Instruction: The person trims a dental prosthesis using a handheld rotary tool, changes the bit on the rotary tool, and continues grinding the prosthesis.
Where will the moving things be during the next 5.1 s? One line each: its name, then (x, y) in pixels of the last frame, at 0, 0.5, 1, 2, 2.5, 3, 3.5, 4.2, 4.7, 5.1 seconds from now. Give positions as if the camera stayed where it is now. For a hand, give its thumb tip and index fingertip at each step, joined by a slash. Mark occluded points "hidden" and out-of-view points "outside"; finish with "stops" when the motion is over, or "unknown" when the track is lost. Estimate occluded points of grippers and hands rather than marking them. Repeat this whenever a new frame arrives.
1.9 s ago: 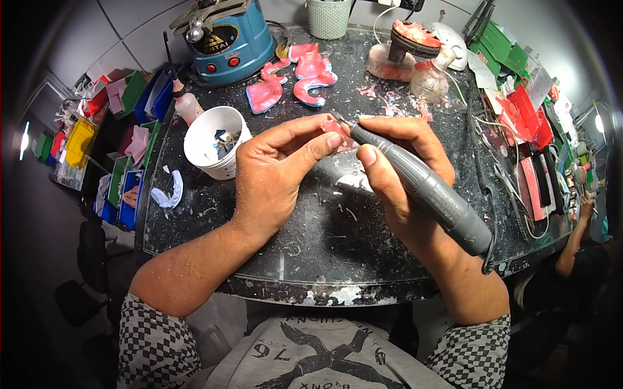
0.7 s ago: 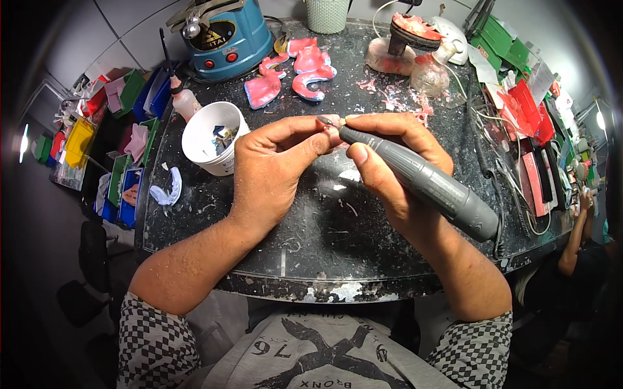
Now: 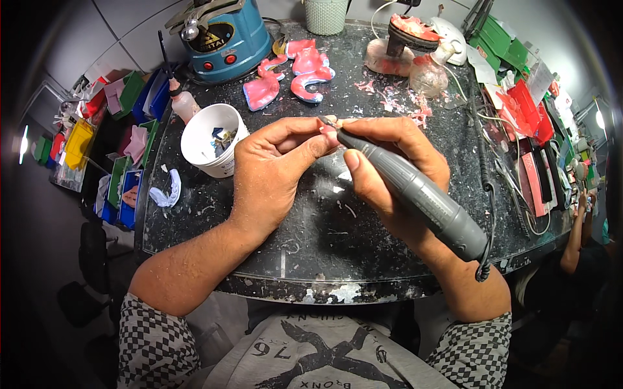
gray handheld rotary tool: (417, 191) (416, 193) (421, 191) (421, 183) (411, 192) (413, 194) (410, 196) (431, 186) (424, 188) (420, 190)
left hand: (325, 137)/(330, 120) (326, 135)/(329, 113) (328, 135)/(325, 117) (324, 134)/(322, 109) (324, 132)/(321, 116) (323, 132)/(319, 117) (321, 133)/(315, 120) (333, 138)/(335, 123) (328, 140)/(331, 131) (326, 139)/(327, 132)
right hand: (346, 158)/(352, 128) (347, 160)/(354, 132) (354, 152)/(363, 121) (349, 156)/(354, 128) (344, 160)/(349, 129) (344, 162)/(353, 129) (345, 162)/(347, 128) (365, 147)/(371, 119) (354, 153)/(359, 125) (353, 157)/(357, 129)

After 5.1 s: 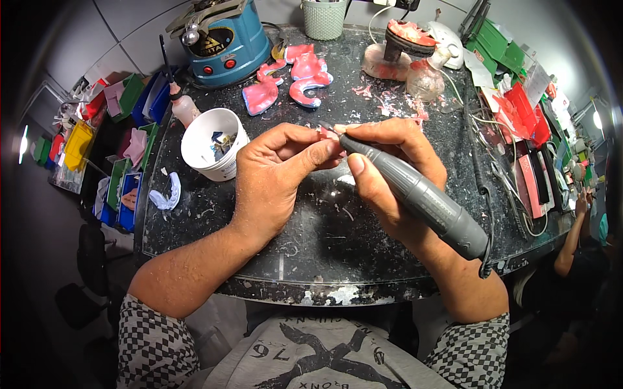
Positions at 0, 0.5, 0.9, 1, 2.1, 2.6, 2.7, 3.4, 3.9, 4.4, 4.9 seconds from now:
gray handheld rotary tool: (417, 193) (416, 196) (431, 176) (433, 173) (438, 165) (435, 172) (436, 172) (433, 171) (431, 172) (437, 168) (429, 174)
left hand: (324, 143)/(325, 136) (325, 146)/(327, 135) (326, 134)/(318, 115) (322, 132)/(312, 117) (328, 133)/(343, 125) (331, 139)/(336, 121) (331, 140)/(336, 122) (328, 138)/(331, 117) (330, 138)/(334, 119) (327, 137)/(334, 124) (326, 137)/(332, 126)
right hand: (351, 160)/(355, 133) (350, 163)/(355, 133) (369, 130)/(378, 102) (370, 126)/(379, 98) (378, 124)/(380, 93) (373, 135)/(376, 121) (372, 137)/(375, 122) (367, 143)/(369, 129) (366, 144)/(368, 126) (377, 132)/(377, 120) (365, 144)/(366, 128)

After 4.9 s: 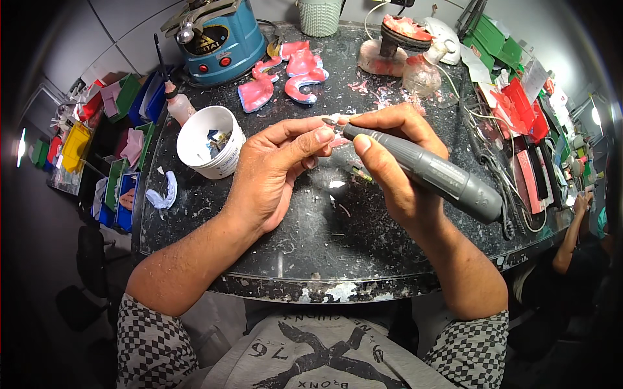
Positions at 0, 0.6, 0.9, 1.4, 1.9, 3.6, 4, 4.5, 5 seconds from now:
gray handheld rotary tool: (426, 168) (439, 166) (434, 175) (427, 181) (425, 184) hidden (437, 174) stops
small pink dental prosthesis: (333, 124) (333, 122) (331, 125) (332, 130) (332, 132) (338, 141) stops
left hand: (321, 132)/(327, 122) (321, 132)/(329, 118) (328, 138)/(331, 114) (328, 140)/(327, 119) (326, 140)/(324, 119) (329, 154)/(313, 117) (321, 150)/(312, 113) (316, 153)/(305, 121) (322, 152)/(310, 118)
right hand: (360, 139)/(361, 123) (370, 126)/(376, 100) (368, 137)/(372, 103) (362, 147)/(368, 120) (360, 151)/(364, 124) unknown

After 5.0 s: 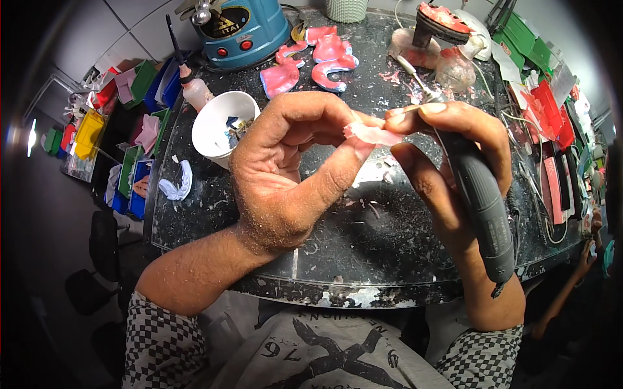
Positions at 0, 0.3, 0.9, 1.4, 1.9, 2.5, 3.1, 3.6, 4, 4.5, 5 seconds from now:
gray handheld rotary tool: (477, 183) (478, 183) (477, 175) (479, 175) (480, 173) (495, 179) (460, 197) (468, 196) (459, 200) stops
small pink dental prosthesis: (373, 134) (372, 134) (365, 119) (366, 121) (380, 109) (375, 102) (371, 100) stops
left hand: (357, 149)/(345, 110) (361, 151)/(345, 112) (343, 117)/(344, 94) (343, 118)/(348, 94) (358, 133)/(355, 105) (357, 128)/(348, 105) (357, 129)/(350, 108) (356, 128)/(349, 106) (357, 128)/(348, 107) (357, 134)/(352, 111) (354, 130)/(349, 110)
right hand: (404, 150)/(429, 108) (404, 150)/(431, 106) (405, 132)/(424, 84) (403, 130)/(419, 88) (410, 127)/(432, 81) (445, 124)/(439, 76) (399, 152)/(417, 115) (408, 152)/(423, 115) (399, 155)/(419, 119) (398, 154)/(418, 119) (392, 161)/(413, 121)

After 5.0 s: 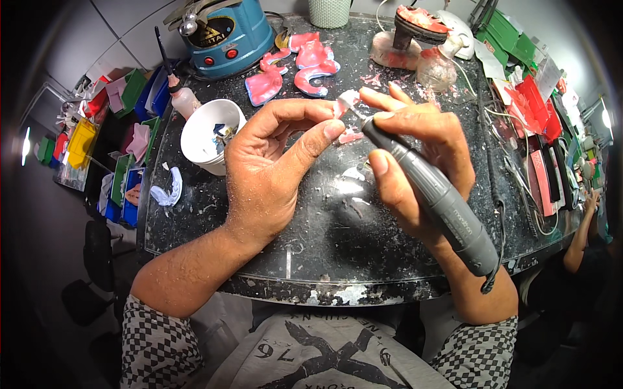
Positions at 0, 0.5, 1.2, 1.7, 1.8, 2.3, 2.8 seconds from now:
gray handheld rotary tool: (436, 194) (452, 171) (442, 177) (435, 191) stops
small pink dental prosthesis: (346, 102) (350, 112) (328, 109) (327, 116) (325, 117) (329, 124) (328, 123)
left hand: (332, 131)/(327, 113) (331, 126)/(327, 108) (332, 125)/(323, 89) (327, 128)/(322, 100) (325, 127)/(321, 103) (327, 129)/(321, 117) (326, 130)/(321, 112)
right hand: (368, 159)/(386, 119) (391, 122)/(407, 78) (393, 143)/(389, 107) (360, 159)/(368, 123) (357, 161)/(365, 124) (353, 160)/(364, 125) (358, 158)/(364, 124)

